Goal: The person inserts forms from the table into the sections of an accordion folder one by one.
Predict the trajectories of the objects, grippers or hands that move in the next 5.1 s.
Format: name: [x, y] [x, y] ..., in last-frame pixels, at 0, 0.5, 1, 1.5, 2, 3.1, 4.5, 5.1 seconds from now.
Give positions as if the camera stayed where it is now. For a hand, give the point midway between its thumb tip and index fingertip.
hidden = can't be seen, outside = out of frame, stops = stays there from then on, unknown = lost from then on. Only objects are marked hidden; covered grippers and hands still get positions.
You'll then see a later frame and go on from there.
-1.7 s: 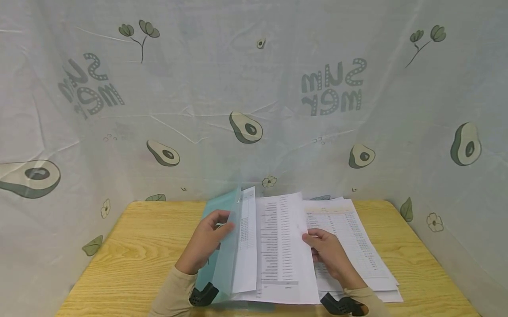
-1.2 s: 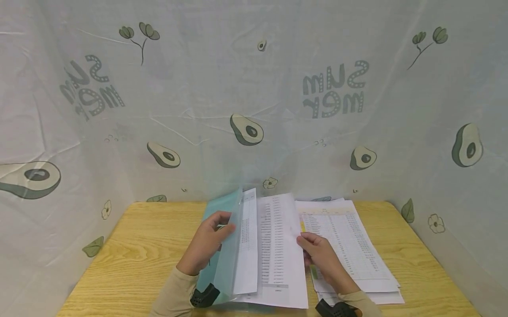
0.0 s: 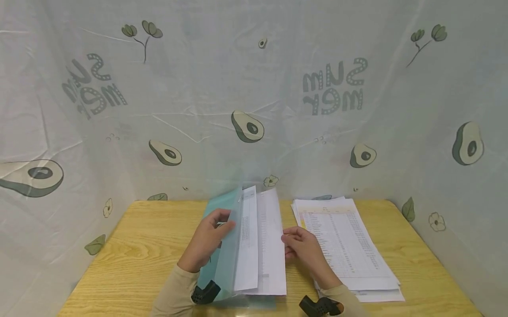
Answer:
left hand: [240, 219] [241, 218] [238, 216] [239, 218] [238, 216] [230, 212] [233, 214] [233, 215]
right hand: [287, 235] [279, 232] [271, 233] [266, 240] [271, 240] [287, 234] [371, 242] [366, 246]

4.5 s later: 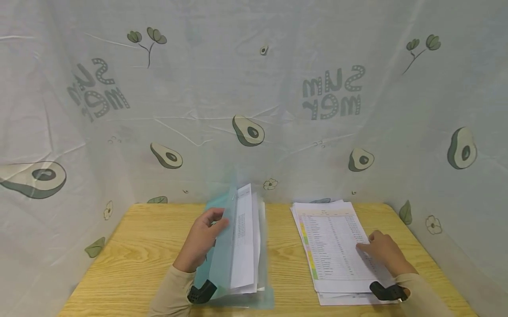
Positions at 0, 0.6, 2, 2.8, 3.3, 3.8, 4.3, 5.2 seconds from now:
form with colorful margin: [337, 245] [335, 245] [327, 243] [323, 236] [311, 230] [301, 234] [300, 232] [301, 229]
right hand: [369, 244] [364, 248] [359, 236] [356, 227] [347, 223] [333, 224] stops

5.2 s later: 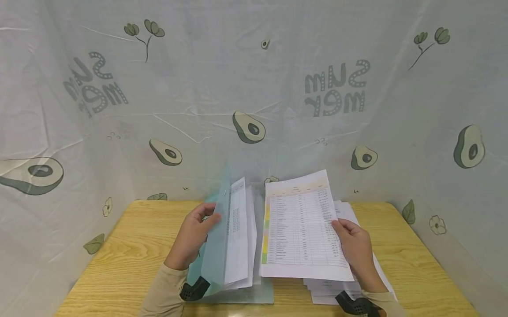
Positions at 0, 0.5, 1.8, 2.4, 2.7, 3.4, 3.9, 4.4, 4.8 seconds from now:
form with colorful margin: [302, 229] [295, 232] [284, 234] [274, 240] [271, 241] [269, 242] [269, 241] [268, 242] [264, 244]
right hand: [337, 220] [329, 223] [306, 224] [291, 231] [285, 235] [287, 240] [290, 244] [286, 247] [278, 248]

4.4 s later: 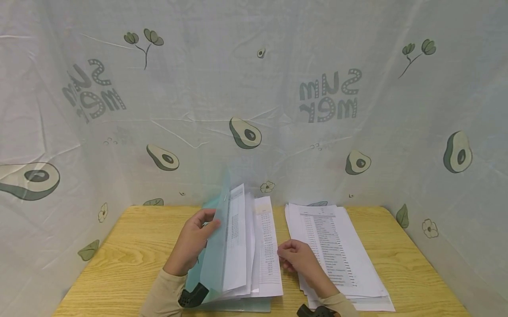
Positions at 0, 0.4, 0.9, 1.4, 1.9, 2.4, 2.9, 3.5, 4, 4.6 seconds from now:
left hand: [226, 217] [226, 218] [228, 218] [228, 218] [226, 217] [227, 217] [226, 217] [213, 213] stops
right hand: [282, 251] [274, 252] [267, 254] [266, 255] [272, 253] [292, 242] [299, 241] [301, 240] [305, 240] [362, 243]

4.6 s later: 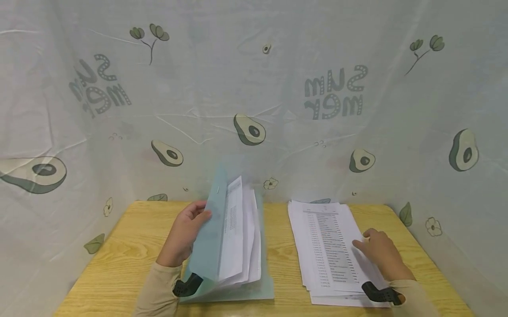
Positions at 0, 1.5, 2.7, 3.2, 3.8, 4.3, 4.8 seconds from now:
white form with gray list: [331, 245] [319, 247] [322, 240] [314, 228] [306, 226] stops
right hand: [365, 241] [356, 247] [354, 234] [349, 225] [341, 225] stops

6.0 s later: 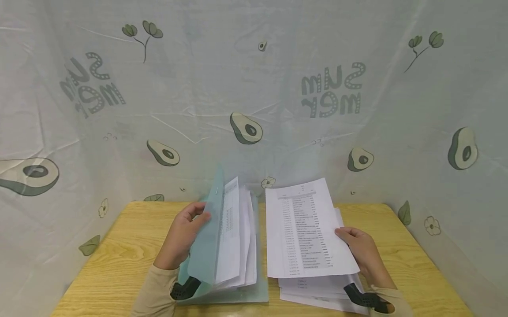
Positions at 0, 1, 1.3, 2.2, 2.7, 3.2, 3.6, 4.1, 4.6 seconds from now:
teal accordion folder: [218, 245] [218, 244] [219, 244] [220, 252] stops
white form with gray list: [306, 231] [299, 234] [295, 237] [281, 248] [275, 254] [274, 257] [272, 259] [267, 254] [266, 255]
left hand: [216, 210] [215, 210] [216, 210] [220, 213] [219, 217] [222, 218] [215, 211] [212, 207] [211, 206]
right hand: [340, 230] [333, 231] [330, 233] [309, 243] [302, 246] [299, 249] [298, 250] [291, 249] [289, 250]

